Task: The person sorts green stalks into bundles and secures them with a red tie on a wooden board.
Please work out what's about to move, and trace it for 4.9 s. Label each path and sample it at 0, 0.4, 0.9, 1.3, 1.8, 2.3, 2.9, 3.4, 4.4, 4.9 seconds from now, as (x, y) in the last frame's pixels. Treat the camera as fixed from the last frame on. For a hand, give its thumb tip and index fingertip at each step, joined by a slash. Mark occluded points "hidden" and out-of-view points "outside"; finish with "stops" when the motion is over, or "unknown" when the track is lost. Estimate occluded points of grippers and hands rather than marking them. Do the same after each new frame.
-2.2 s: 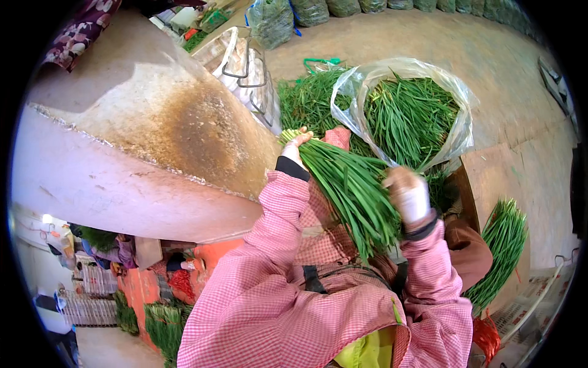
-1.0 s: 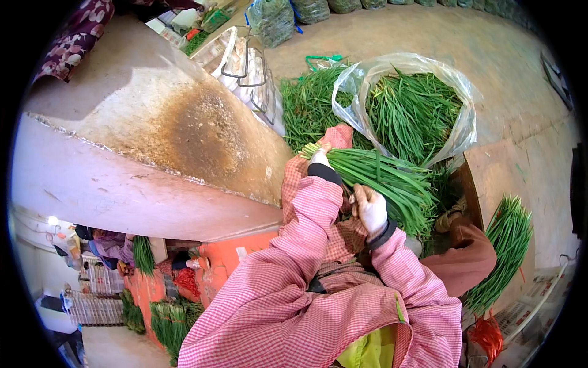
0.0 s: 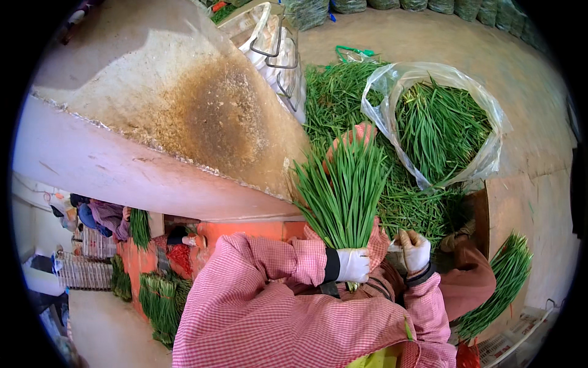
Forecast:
bunch of green chives: (345, 207) (347, 206) (348, 210) (346, 208) (343, 207) (359, 205) (355, 206) (358, 213) (367, 169) (372, 174)
left hand: (358, 274)/(357, 272) (362, 277)/(359, 274) (364, 280)/(361, 277) (360, 281)/(359, 277) (359, 278)/(357, 275) (366, 277)/(363, 274) (372, 278)/(369, 275) (372, 283)/(370, 280) (329, 118)/(320, 102) (349, 139)/(339, 119)
right hand: (400, 233)/(398, 231) (385, 199)/(385, 196) (353, 152)/(356, 136) (404, 134)/(413, 113) (396, 168)/(388, 149) (420, 154)/(426, 132) (337, 159)/(338, 154) (360, 157)/(359, 151) (450, 191)/(446, 193) (425, 236)/(445, 201)

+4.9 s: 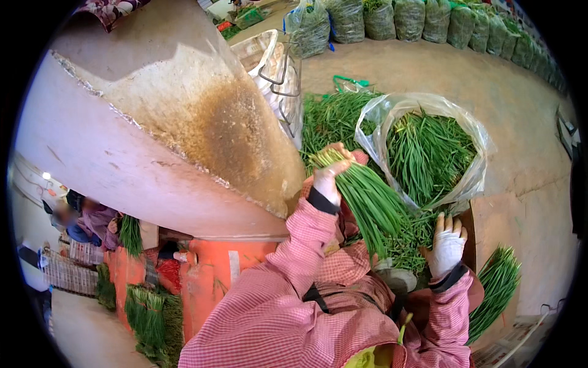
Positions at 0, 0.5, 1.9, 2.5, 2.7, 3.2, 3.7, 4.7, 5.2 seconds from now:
bunch of green chives: (366, 195) (360, 189) (403, 224) (414, 233) (417, 227) (420, 237) (419, 242) (527, 289) (507, 277)
left hand: (346, 164)/(339, 146) (363, 182)/(359, 161) (408, 223)/(403, 204) (353, 154)/(348, 156) (400, 239)/(382, 241) (377, 193)/(370, 162) (378, 195)/(378, 185) (504, 295)/(505, 270) (495, 294)/(487, 262)
right hand: (414, 250)/(431, 218) (376, 217)/(390, 177) (391, 261)/(417, 233) (404, 270)/(429, 243) (406, 265)/(436, 236) (412, 273)/(435, 245) (403, 278)/(419, 253) (498, 297)/(508, 291) (486, 288)/(502, 293)

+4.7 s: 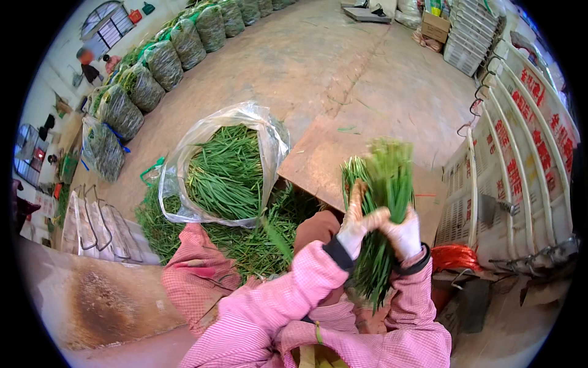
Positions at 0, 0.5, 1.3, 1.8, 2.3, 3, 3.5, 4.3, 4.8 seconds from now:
bunch of green chives: (391, 189) (383, 179) (384, 187) (392, 195) (384, 199) (384, 202) (394, 198) stops
red plastic tie: (426, 194) (426, 194) (426, 194) (426, 194) (428, 207) (429, 204) (429, 203) (427, 207) (426, 208)
left hand: (376, 214)/(361, 188) (393, 197)/(356, 186) (394, 200)/(365, 191) (403, 222)/(379, 199) (368, 198)/(364, 191) (359, 190)/(360, 189) (364, 187)/(363, 186) (382, 189)/(377, 187) (363, 185)/(362, 185)
right hand: (377, 218)/(386, 198) (381, 201)/(402, 185) (403, 186)/(399, 188) (418, 183)/(421, 181) (391, 187)/(415, 174) (407, 186)/(418, 177) (396, 211)/(391, 194) (414, 136)/(405, 140) (433, 213)/(430, 226)

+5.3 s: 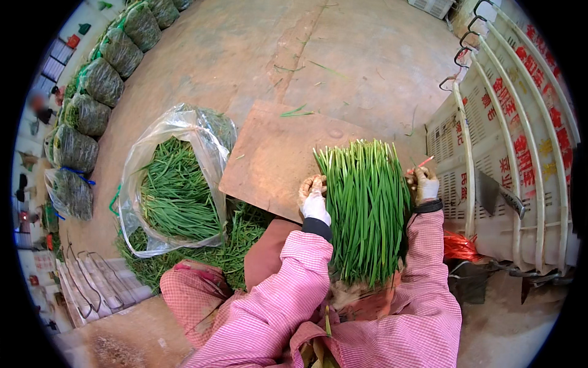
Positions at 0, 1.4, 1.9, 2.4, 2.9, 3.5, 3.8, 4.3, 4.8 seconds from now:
bunch of green chives: (366, 210) (358, 211) (358, 212) (356, 214) (352, 209) (347, 214) (359, 220) (366, 220) (370, 207)
red plastic tie: (423, 164) (347, 186) (348, 186) (348, 184) (368, 192) (366, 188) (365, 186) (378, 190) (374, 183)
left hand: (317, 178)/(317, 176) (341, 187)/(328, 178) (345, 191)/(328, 179) (342, 187)/(339, 181) (356, 189)/(340, 174) (364, 196)/(363, 192) (350, 175)/(326, 153) (374, 197)/(365, 185) (352, 197)/(389, 189)
right hand: (413, 169)/(413, 170) (351, 190)/(355, 189) (347, 188)/(352, 187) (347, 187)/(350, 184) (347, 203)/(363, 179) (370, 207)/(376, 184) (387, 184)/(384, 176) (391, 184)/(385, 183) (359, 177)/(365, 173)

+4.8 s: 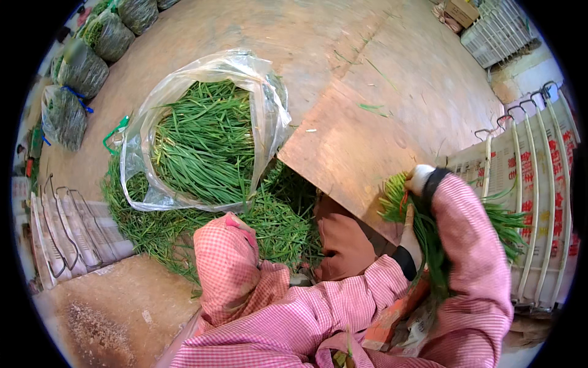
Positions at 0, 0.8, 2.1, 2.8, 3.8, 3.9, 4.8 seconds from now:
bunch of green chives: (427, 216) (380, 161) (383, 163) (383, 166) (388, 174) stops
red plastic tie: (406, 193) (374, 157) hidden (338, 187) stops
left hand: (414, 204)/(441, 205) (384, 242)/(382, 228) (329, 165)/(341, 165) (350, 203)/(343, 161) (349, 206)/(350, 167) (350, 206)/(351, 167) (350, 205)/(349, 163)
right hand: (410, 186)/(413, 184) (378, 177)/(377, 167) (328, 146)/(326, 139) (415, 184)/(416, 184) (418, 191)/(417, 184) (416, 190)/(415, 185) (448, 184)/(444, 185)

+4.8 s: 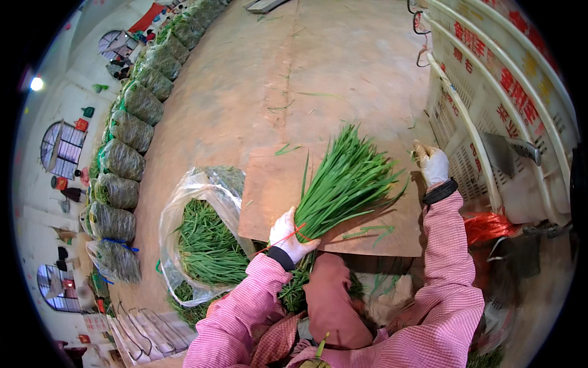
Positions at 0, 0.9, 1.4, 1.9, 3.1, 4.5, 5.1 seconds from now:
bunch of green chives: (340, 189) (336, 189) (340, 189) (303, 187) (256, 274) (224, 304) (226, 320)
red plastic tie: (299, 231) (298, 230) (302, 226) (309, 227) (235, 236) (195, 296) (194, 308)
left hand: (316, 240)/(292, 208) (314, 240)/(291, 207) (318, 238)/(294, 204) (298, 229)/(311, 225) (228, 260)/(250, 243) (208, 299)/(202, 291) (206, 321)/(208, 306)
right hand: (413, 148)/(414, 152) (393, 191)/(391, 169) (392, 174)/(393, 173) (334, 231)/(336, 216) (292, 329)/(262, 326) (265, 356)/(271, 354) outside

